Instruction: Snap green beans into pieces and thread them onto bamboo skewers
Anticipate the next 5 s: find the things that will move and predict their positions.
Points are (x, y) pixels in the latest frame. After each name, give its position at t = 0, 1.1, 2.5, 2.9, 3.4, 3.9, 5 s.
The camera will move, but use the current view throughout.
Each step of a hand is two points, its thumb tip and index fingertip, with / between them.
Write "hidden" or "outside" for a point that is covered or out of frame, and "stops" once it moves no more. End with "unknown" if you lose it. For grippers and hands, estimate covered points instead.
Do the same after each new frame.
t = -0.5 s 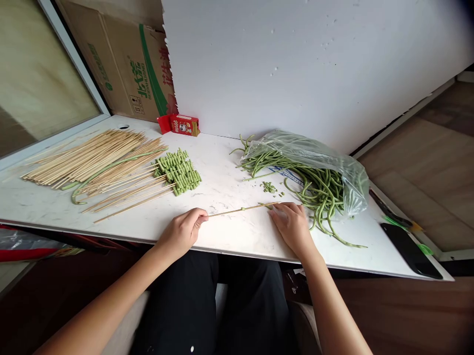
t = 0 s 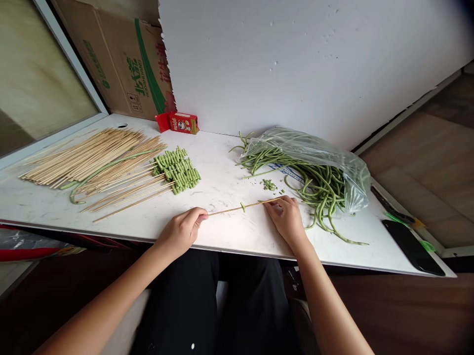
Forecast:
short green bean piece: (264, 202) (279, 200) (277, 202) stops
right hand: (266, 203)/(266, 206) (281, 204)/(273, 204) stops

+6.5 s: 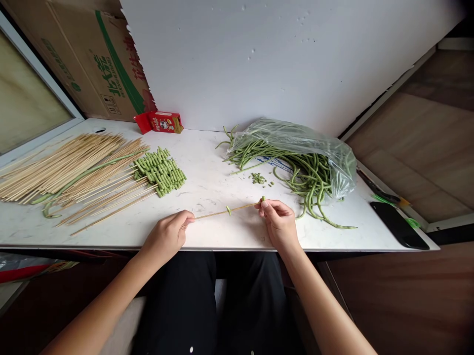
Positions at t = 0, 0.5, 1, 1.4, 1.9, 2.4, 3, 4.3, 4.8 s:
bamboo skewer: (210, 215) (211, 214) (212, 213) (210, 215) (212, 213) (210, 214) (211, 215) (218, 221) (213, 216)
short green bean piece: (262, 200) (263, 199) (265, 196) (264, 198) (265, 198) (264, 199) (263, 199) (236, 217) (235, 213)
right hand: (262, 203)/(261, 205) (264, 201)/(262, 201) (267, 198)/(264, 199) (265, 200)/(260, 203) (267, 198)/(263, 201) (265, 201)/(261, 203) (264, 200)/(261, 202) (236, 218)/(235, 217) (242, 218)/(246, 200)

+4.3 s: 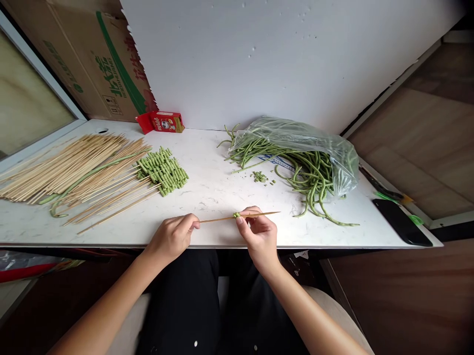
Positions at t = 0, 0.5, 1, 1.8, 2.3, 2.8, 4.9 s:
bamboo skewer: (221, 219) (216, 214) (209, 208) (193, 203) (192, 205) (190, 205) hidden
short green bean piece: (234, 216) (233, 211) (226, 201) (215, 196) (215, 198) (214, 199) hidden
short green bean piece: (238, 215) (237, 211) (230, 200) (217, 192) (218, 194) (218, 197) hidden
long green bean: hidden hidden hidden hidden (324, 197) (339, 158) hidden
left hand: (188, 224)/(196, 229) (190, 221)/(195, 226) (183, 218)/(192, 220) (180, 208)/(183, 208) stops
right hand: (238, 216)/(237, 215) (244, 216)/(248, 198) (298, 197)/(280, 189) (330, 178)/(324, 164) (317, 181)/(321, 184) (347, 161)/(344, 161) unknown

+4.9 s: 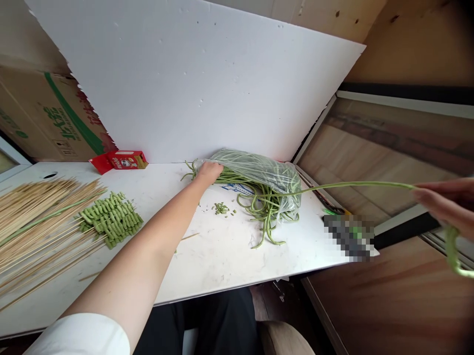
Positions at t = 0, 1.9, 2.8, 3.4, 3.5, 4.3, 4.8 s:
long green bean: hidden (199, 145) (159, 229) (152, 227) (148, 226) (137, 250) (85, 292)

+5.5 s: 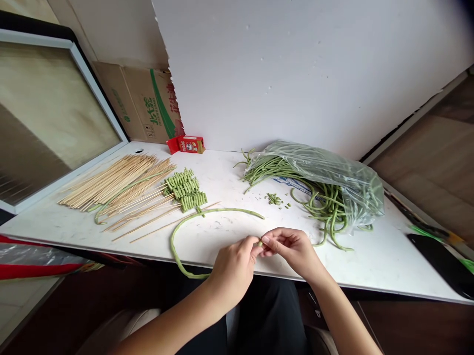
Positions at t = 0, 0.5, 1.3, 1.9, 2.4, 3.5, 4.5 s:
long green bean: (172, 239) (165, 232) (164, 227) (166, 226) (163, 228) (169, 231) (176, 229)
green bean tip: hidden hidden hidden (263, 251) (258, 242) (281, 201) hidden
left hand: (259, 247)/(261, 251) (257, 244)/(257, 250) (242, 246)/(252, 257) (245, 249)/(255, 267) (248, 242)/(252, 255) (243, 235)/(254, 228) (248, 233)/(253, 231)
right hand: (264, 241)/(262, 242) (264, 243)/(260, 243) (260, 247)/(258, 252) (264, 249)/(261, 256) (260, 240)/(258, 245) (285, 201)/(285, 199) (256, 239)/(254, 234)

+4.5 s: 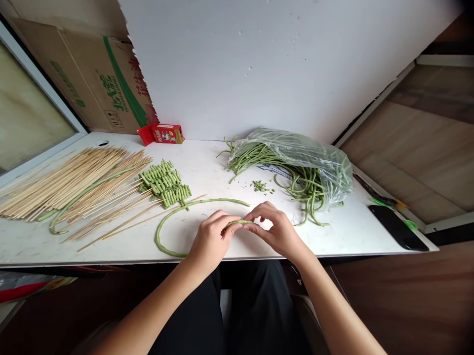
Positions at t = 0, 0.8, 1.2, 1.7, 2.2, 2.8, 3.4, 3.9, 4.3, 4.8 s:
long green bean: (159, 228) (161, 225) (158, 225) (165, 222) (173, 217) (171, 218) (163, 217) (169, 215) (175, 211) (181, 212)
short green bean piece: hidden (251, 235) (277, 214) (271, 217) (270, 217) (269, 217) (269, 217) (269, 217) (269, 217) hidden
short green bean piece: hidden hidden hidden hidden hidden (249, 227) (270, 220) (267, 211) (267, 212) hidden
left hand: (238, 222)/(242, 219) (241, 233)/(244, 243) (231, 219)/(233, 224) (231, 220)/(236, 215) (238, 229)/(239, 215) (240, 231)/(242, 236) (228, 226)/(232, 232) (232, 223)/(240, 219) (240, 229)/(236, 216) (249, 237)/(241, 218)
right hand: (246, 227)/(244, 222) (251, 229)/(245, 238) (268, 214)/(267, 212) (265, 214)/(265, 206) (245, 228)/(242, 222) (249, 227)/(243, 232) (266, 224)/(265, 223) (269, 207)/(263, 209) (269, 211)/(258, 209) (248, 229)/(242, 225)

